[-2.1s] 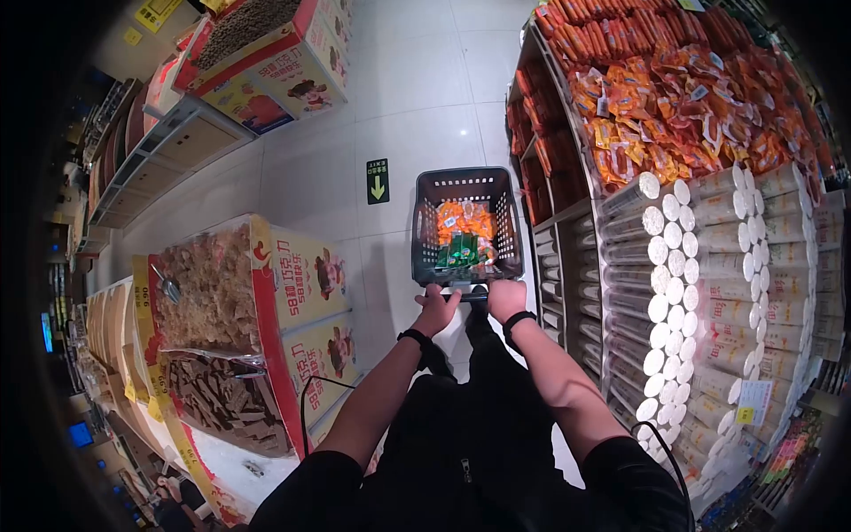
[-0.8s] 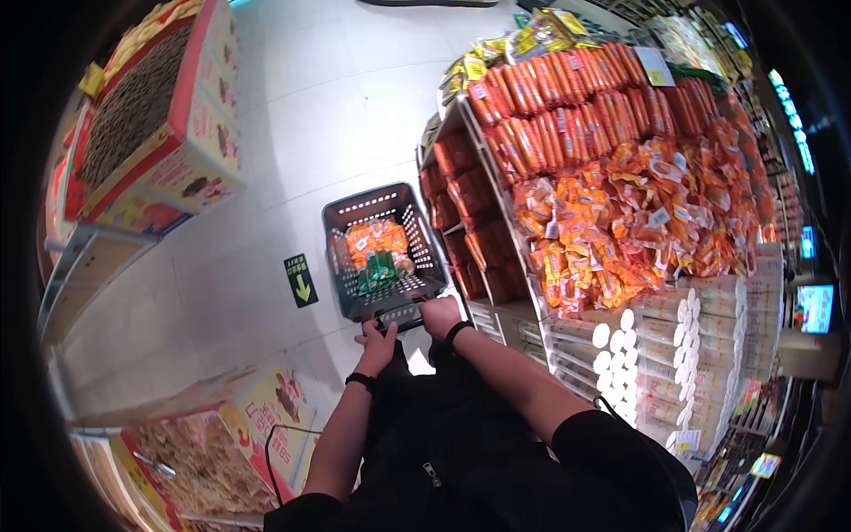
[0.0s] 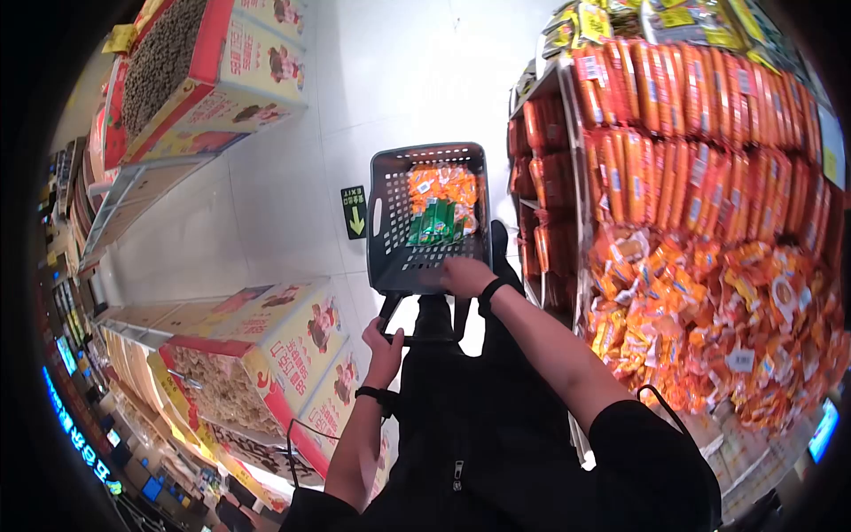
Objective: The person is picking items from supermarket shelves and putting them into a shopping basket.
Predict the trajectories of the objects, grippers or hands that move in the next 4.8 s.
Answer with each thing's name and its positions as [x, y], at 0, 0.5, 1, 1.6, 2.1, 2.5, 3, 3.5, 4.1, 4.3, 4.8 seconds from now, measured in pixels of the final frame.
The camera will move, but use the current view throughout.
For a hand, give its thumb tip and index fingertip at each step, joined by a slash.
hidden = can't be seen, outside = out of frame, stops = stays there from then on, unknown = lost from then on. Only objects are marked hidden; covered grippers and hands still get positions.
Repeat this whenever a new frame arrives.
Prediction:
dark plastic wheeled shopping basket: [429, 219] [426, 211] [433, 222] [431, 212] [429, 226] [437, 248] [443, 253] [447, 245] [442, 234] stops
bunch of orange snack packets: [453, 186] [453, 186] [460, 190] [448, 204] [426, 242] [586, 312] [830, 362] [816, 299] [806, 289] [806, 283] [803, 281]
left hand: [400, 333]/[377, 319] [398, 334]/[372, 318] [389, 327]/[365, 317] [389, 331]/[369, 313] [389, 338]/[377, 318] [390, 331]/[379, 313] [393, 326]/[380, 317] [392, 334]/[396, 315] [394, 317]/[393, 307] [394, 321]/[393, 315] [395, 319]/[391, 315]
right hand: [442, 282]/[446, 270] [437, 213]/[448, 205] [459, 184]/[467, 186] [441, 196]/[449, 193] [441, 251]/[445, 254] [643, 396]/[643, 396] unknown

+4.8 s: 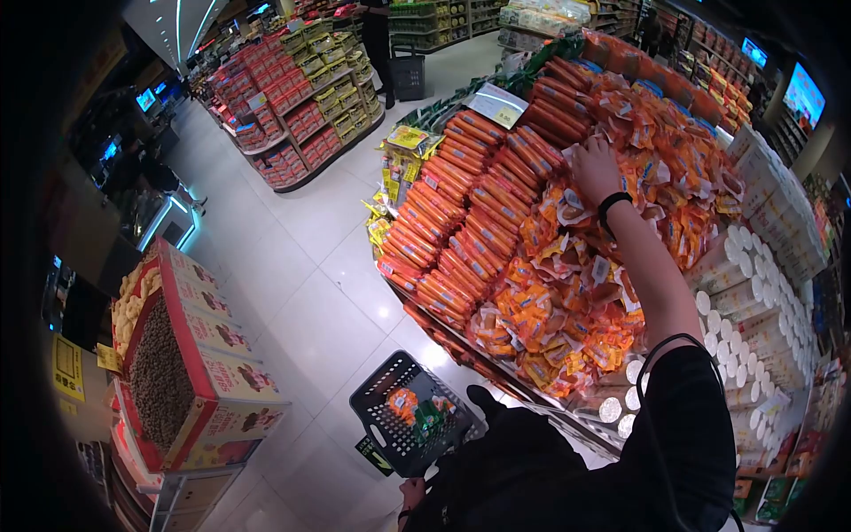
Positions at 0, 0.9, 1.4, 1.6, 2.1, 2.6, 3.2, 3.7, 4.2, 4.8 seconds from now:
dark plastic wheeled shopping basket: [411, 414] [410, 411] [409, 411] [408, 411] [408, 412] [401, 418] [384, 439] [383, 434] [395, 417] [400, 395]
bunch of orange snack packets: [576, 180] [558, 208] stops
left hand: [422, 479]/[422, 481] [420, 477]/[420, 480] [418, 477]/[420, 481] [419, 477]/[420, 480] [424, 481]/[416, 480] [417, 476]/[410, 477] [407, 485]/[407, 483] [411, 513]/[413, 512] [400, 490]/[401, 489] [423, 466]/[421, 464]
right hand: [575, 159]/[579, 150] [552, 151]/[549, 129] [552, 150]/[549, 134] [548, 151]/[545, 139] [534, 155]/[534, 146] [518, 189]/[513, 181] [448, 446]/[437, 439] [450, 466]/[450, 462] [452, 464]/[451, 460] [439, 464]/[442, 455]

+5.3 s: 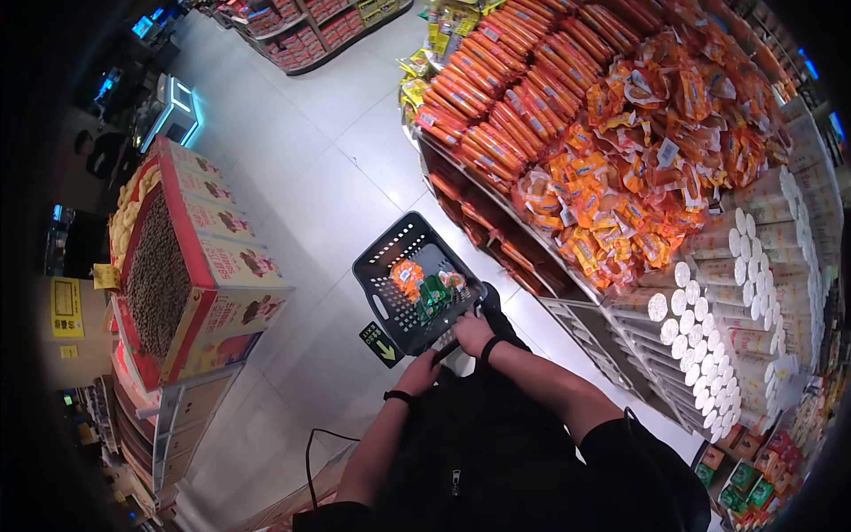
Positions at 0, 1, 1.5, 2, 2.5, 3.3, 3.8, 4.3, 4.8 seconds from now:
dark plastic wheeled shopping basket: [416, 283] [407, 287] [392, 245] [368, 210] [347, 184] [317, 144] [313, 123] [331, 95] [343, 71]
left hand: [440, 366]/[438, 357] [386, 435]/[385, 426] [358, 401]/[365, 403] [294, 337]/[299, 336] [248, 277]/[252, 280] [271, 172]/[275, 168] [262, 145]/[263, 148] [288, 111]/[288, 116] [296, 77]/[295, 82]
right hand: [460, 340]/[459, 336] [431, 362]/[438, 345] [400, 315]/[410, 301] [371, 261]/[378, 247] [337, 221]/[347, 209] [278, 173]/[289, 165] [249, 141]/[262, 144] [275, 108]/[286, 110] [293, 79]/[299, 78]

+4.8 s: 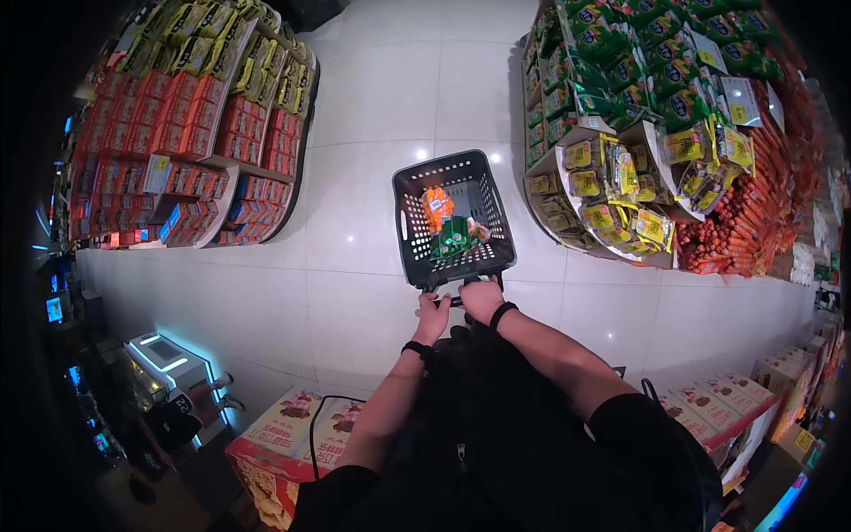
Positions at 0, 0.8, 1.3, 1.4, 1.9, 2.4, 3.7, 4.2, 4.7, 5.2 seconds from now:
dark plastic wheeled shopping basket: [452, 219] [439, 163] [438, 135] [435, 128] [442, 90] [452, 70] stops
bunch of green corn sausage packs: [612, 113] [612, 113] [612, 113] [612, 113] [612, 113] [589, 87] [609, 71] stops
green corn sausage pack: hidden hidden hidden hidden [637, 87] [637, 87] [637, 87] [637, 87] [635, 91] [615, 79]
left hand: [449, 296]/[434, 296] [405, 207]/[396, 209] [391, 159]/[377, 154] [389, 148]/[371, 148] [393, 91]/[373, 86] [569, 58]/[556, 66] [615, 37]/[610, 48] [588, 67]/[587, 66] [583, 55]/[588, 59] [602, 82]/[614, 77]
right hand: [464, 307]/[468, 297] [416, 218]/[425, 215] [412, 173]/[420, 176] [401, 157]/[409, 160] [509, 60]/[512, 61] [584, 95]/[600, 81] [625, 63]/[622, 66] [623, 57]/[623, 59] [641, 94]/[644, 90] [632, 76]/[632, 72]

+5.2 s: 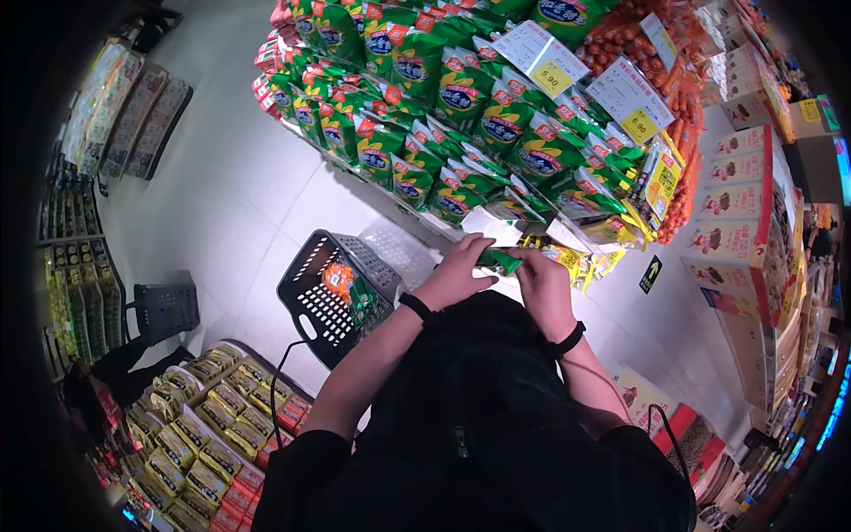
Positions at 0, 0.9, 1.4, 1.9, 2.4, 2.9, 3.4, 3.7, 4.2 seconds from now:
dark plastic wheeled shopping basket: [334, 294] [334, 294] [334, 294] [334, 294] [334, 294] [334, 294] [333, 304] [335, 303] [307, 284]
green corn sausage pack: [500, 259] [450, 205] [452, 206] [449, 207] [444, 204] [450, 207] stops
left hand: [492, 274]/[489, 239] [463, 221]/[438, 208] [449, 215]/[450, 204] [422, 194]/[441, 190] [424, 188]/[438, 189] [412, 207]/[425, 205] [334, 385]/[334, 396] [337, 382]/[343, 377] [305, 355]/[310, 349]
right hand: [524, 268]/[517, 258] [462, 216]/[461, 208] [465, 221]/[460, 211] [450, 219]/[458, 224] [458, 214]/[475, 187] [461, 218]/[475, 190] [469, 292]/[471, 274] [405, 324]/[401, 309] [390, 355]/[393, 337]

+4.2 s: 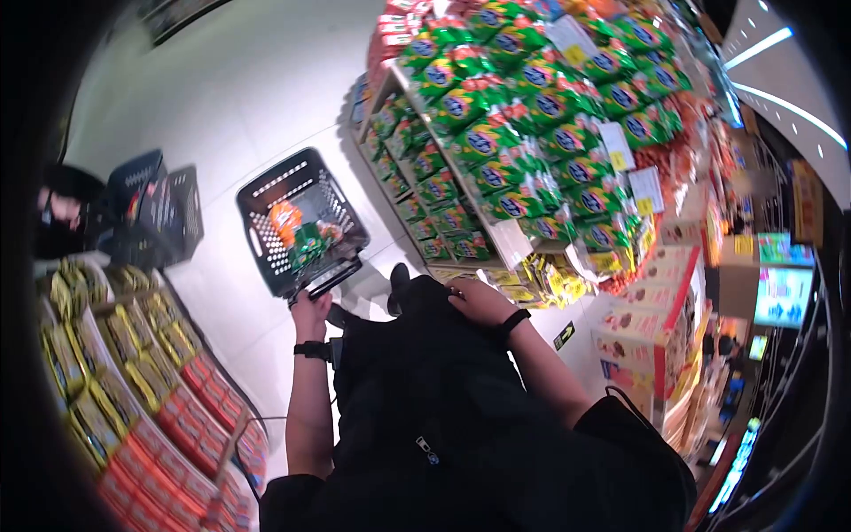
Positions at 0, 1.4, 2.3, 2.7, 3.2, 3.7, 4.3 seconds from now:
dark plastic wheeled shopping basket: [302, 223] [268, 110] [299, 39] [325, 22] [367, 10] outside [439, 4]
left hand: [305, 289]/[312, 284] [243, 129]/[236, 142] [273, 27]/[261, 37] [300, 4]/[282, 10] outside outside outside
right hand: [455, 299]/[453, 286] [393, 142]/[394, 143] [351, 23]/[356, 29] outside outside outside outside

